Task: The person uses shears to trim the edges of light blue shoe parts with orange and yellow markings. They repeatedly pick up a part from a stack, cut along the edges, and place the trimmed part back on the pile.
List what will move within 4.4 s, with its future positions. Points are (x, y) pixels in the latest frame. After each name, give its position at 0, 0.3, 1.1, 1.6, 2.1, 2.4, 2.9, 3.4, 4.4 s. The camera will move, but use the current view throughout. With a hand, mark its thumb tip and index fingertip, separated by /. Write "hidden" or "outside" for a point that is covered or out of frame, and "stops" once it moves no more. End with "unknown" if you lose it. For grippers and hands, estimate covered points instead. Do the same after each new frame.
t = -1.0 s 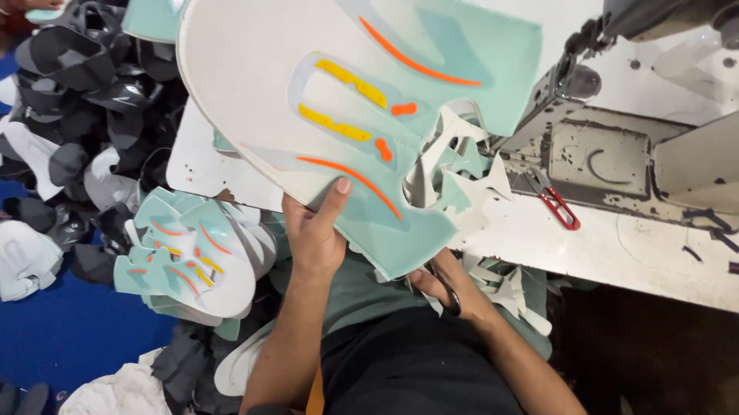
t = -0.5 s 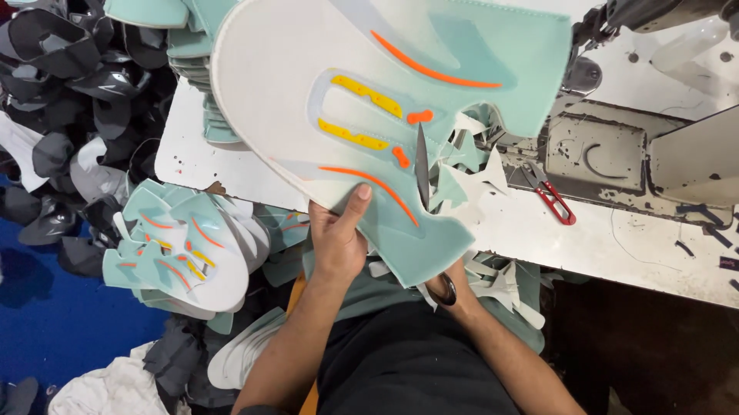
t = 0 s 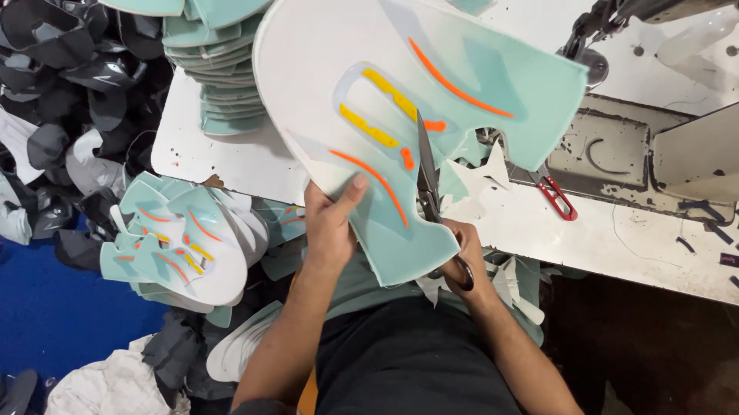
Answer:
light blue and white shoe upper with orange and yellow markings: (383, 113) (408, 133) (391, 138) (411, 159) (408, 172) (399, 182) (419, 188) (417, 149) (422, 138)
large black-handled shears: (430, 196) (438, 206) (414, 208) (422, 214) (420, 207) (421, 210) (410, 167) (392, 155) (414, 166)
left hand: (363, 180)/(363, 158) (367, 187)/(370, 169) (345, 143)/(329, 115) (361, 161)/(344, 123) (367, 179)/(354, 151) (361, 156)/(352, 123) (353, 192)/(345, 156) (331, 186)/(326, 155) (363, 189)/(360, 156)
right hand: (425, 241)/(427, 246) (439, 255)/(427, 245) (412, 254)/(414, 260) (410, 256)/(403, 251) (413, 249)/(412, 257) (412, 253)/(409, 248) (395, 248)/(394, 239) (398, 254)/(393, 261) (410, 256)/(415, 233)

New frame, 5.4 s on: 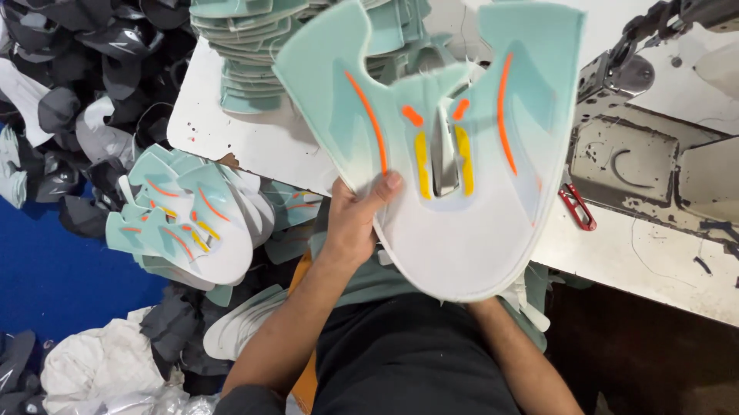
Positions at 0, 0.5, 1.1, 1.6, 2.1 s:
light blue and white shoe upper with orange and yellow markings: (443, 156) (461, 196) (423, 210) (423, 214) (174, 128)
large black-handled shears: (440, 167) (454, 187) (442, 169) (439, 177) (431, 194)
left hand: (398, 181)/(397, 159) (410, 200)/(411, 178) (377, 191)/(385, 169) (382, 197)/(390, 173) (147, 169)/(107, 147)
right hand: (450, 246)/(450, 246) (467, 245)/(465, 234) (467, 248)/(465, 220) (453, 247)/(459, 220) (420, 230)/(424, 247)

